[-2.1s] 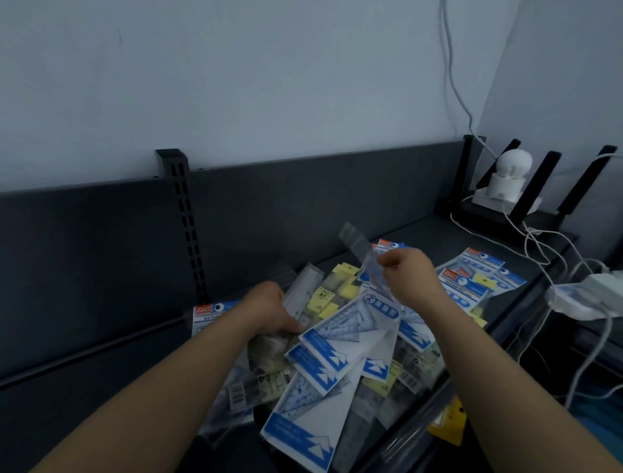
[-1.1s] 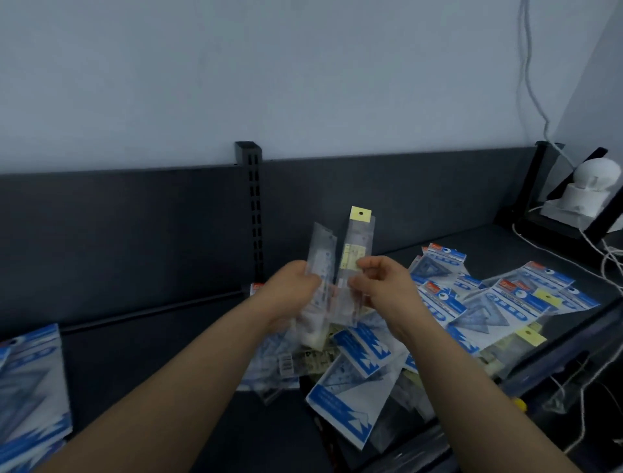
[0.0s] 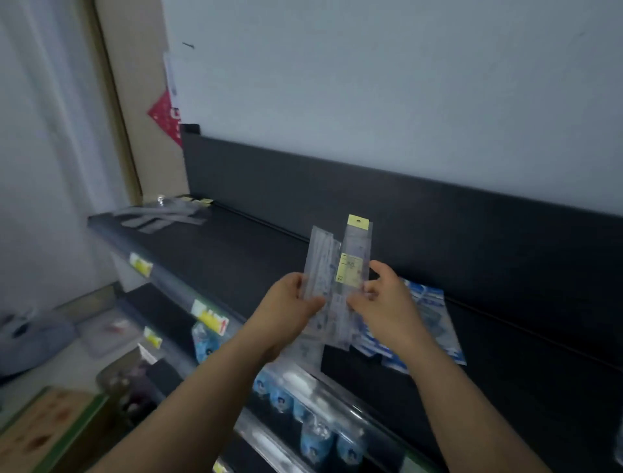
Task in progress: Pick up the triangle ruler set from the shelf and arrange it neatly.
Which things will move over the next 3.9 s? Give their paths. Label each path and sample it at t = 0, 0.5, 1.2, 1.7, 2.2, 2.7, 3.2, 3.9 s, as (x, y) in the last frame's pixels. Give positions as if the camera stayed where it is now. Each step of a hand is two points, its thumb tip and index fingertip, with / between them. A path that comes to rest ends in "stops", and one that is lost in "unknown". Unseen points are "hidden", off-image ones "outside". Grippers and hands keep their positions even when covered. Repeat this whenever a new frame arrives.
first bunch of clear straight rulers: (333, 291) (168, 240) (160, 206) (158, 205) (145, 196) (141, 198) hidden hidden
left hand: (324, 298)/(324, 288) (171, 248)/(169, 242) (161, 213)/(163, 211) (165, 208)/(159, 202) (174, 195)/(179, 195) (210, 214)/(221, 212) (312, 292)/(326, 288) outside
right hand: (348, 296)/(358, 260) (195, 247)/(209, 225) (178, 213)/(183, 204) (175, 212)/(185, 210) (181, 204)/(193, 201) (214, 221)/(232, 208) (325, 314)/(350, 298) outside

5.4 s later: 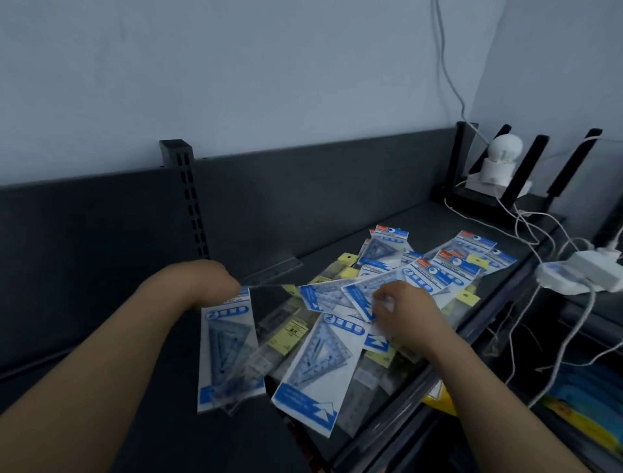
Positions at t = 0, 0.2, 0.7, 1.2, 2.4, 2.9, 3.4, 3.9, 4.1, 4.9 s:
bunch of yellow-tagged straight rulers: (275, 346) (275, 346) (282, 325) (294, 320) (312, 287) (224, 304) (21, 452) hidden hidden hidden
blue and white triangle ruler pack: (382, 291) (400, 286) (414, 284) stops
blue and white triangle ruler pack: (329, 295) (331, 300) (366, 333) stops
left hand: (230, 282)/(223, 292) (235, 262)/(227, 276) (301, 330)/(275, 308) (305, 332)/(278, 320) (315, 294)/(325, 279) (224, 312)/(227, 283) outside unknown
right hand: (376, 298)/(373, 303) (350, 293)/(343, 279) (366, 314)/(367, 318) (351, 299)/(341, 298) (322, 261)/(330, 263) (232, 281)/(236, 279) (18, 430)/(14, 415) unknown

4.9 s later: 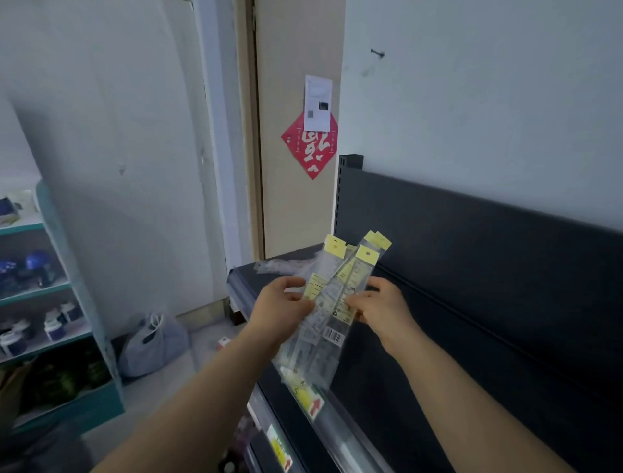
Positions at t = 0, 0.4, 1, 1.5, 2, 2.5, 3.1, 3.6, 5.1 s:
bunch of yellow-tagged straight rulers: (328, 307) (326, 288) (330, 295) (330, 280) (330, 280) hidden hidden hidden hidden
left hand: (313, 303)/(307, 283) (301, 264)/(301, 254) (303, 266)/(308, 261) (354, 288)/(367, 275) outside unknown
right hand: (345, 298)/(352, 281) (334, 273)/(344, 262) (334, 270)/(343, 270) (373, 302)/(392, 289) outside unknown

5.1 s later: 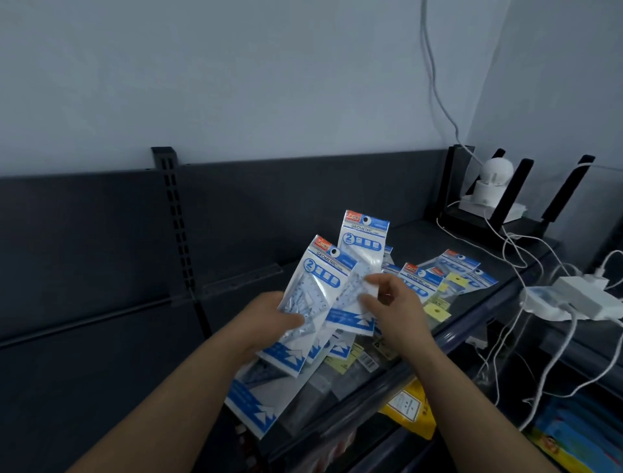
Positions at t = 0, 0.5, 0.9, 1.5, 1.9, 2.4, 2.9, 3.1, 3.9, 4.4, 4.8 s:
blue and white triangle ruler pack: (309, 304) (170, 320) outside outside outside stops
blue and white triangle ruler pack: (358, 273) (222, 289) outside outside outside stops
blue and white triangle ruler pack: (322, 330) (192, 300) outside outside outside outside hidden hidden hidden hidden hidden
blue and white triangle ruler pack: (274, 385) (274, 385) (274, 385) (274, 385) (274, 385) (274, 385) (306, 338) (308, 305) (344, 309) (342, 311) (342, 291)
blue and white triangle ruler pack: (414, 290) (414, 290) (414, 290) (414, 290) (414, 290) (414, 290) (414, 290) (400, 293) (396, 298) (399, 297) (417, 264)
left hand: (302, 316)/(304, 312) (168, 332)/(176, 316) outside outside outside (175, 348)/(180, 328) (316, 345)/(305, 324) (320, 303)/(307, 293) (354, 302)/(340, 277) (352, 308)/(328, 274) (344, 287)/(346, 269)
right hand: (362, 291)/(365, 276) (222, 302)/(231, 294) outside outside outside (229, 349)/(243, 320) (366, 316)/(359, 302) (384, 300)/(387, 283) (383, 296)/(417, 266) (379, 306)/(412, 287) (411, 261)/(423, 253)

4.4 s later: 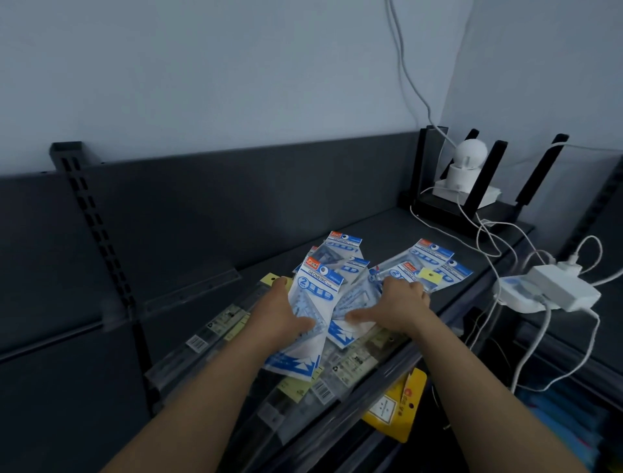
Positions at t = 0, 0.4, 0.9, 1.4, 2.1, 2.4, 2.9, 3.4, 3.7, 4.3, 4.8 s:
blue and white triangle ruler pack: (305, 320) (303, 300) (131, 369) outside outside outside stops
blue and white triangle ruler pack: (365, 302) (378, 266) (203, 310) outside outside outside stops
bunch of clear rulers in yellow-label sleeves: (212, 338) (212, 338) (212, 338) (212, 338) (212, 338) (212, 338) (212, 338) (239, 338) (233, 337) (218, 323) (234, 318)
pair of clear straight rulers: hidden hidden hidden hidden hidden hidden hidden (284, 344) (283, 336) (308, 274) (301, 282)
left hand: (314, 318)/(288, 279) (302, 296)/(304, 275) (126, 370)/(110, 345) outside outside outside (179, 360)/(168, 332) (252, 349)/(229, 343) (239, 350)/(221, 340) (225, 333)/(206, 324) (244, 329)/(227, 318)
right hand: (344, 313)/(380, 287) (375, 263)/(388, 252) (196, 305)/(207, 282) outside outside outside (228, 334)/(228, 311) (308, 327)/(297, 314) (306, 327)/(298, 316) (328, 269)/(318, 273) (320, 289)/(314, 278)

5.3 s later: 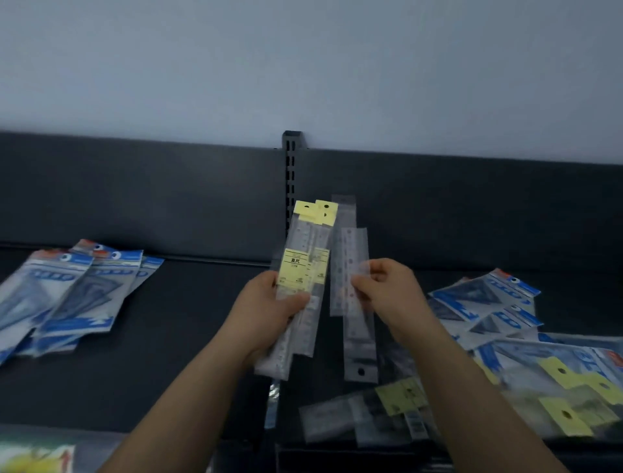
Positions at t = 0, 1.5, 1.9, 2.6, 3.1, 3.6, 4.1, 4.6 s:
bunch of clear rulers in yellow-label sleeves: (300, 285) outside outside outside outside outside hidden hidden
pair of clear straight rulers: (352, 288) outside outside outside outside outside hidden hidden
left hand: (308, 293)/(305, 284) outside outside outside outside outside outside (105, 336)/(143, 318)
right hand: (353, 277)/(354, 271) outside outside outside outside outside outside (111, 412)/(158, 395)

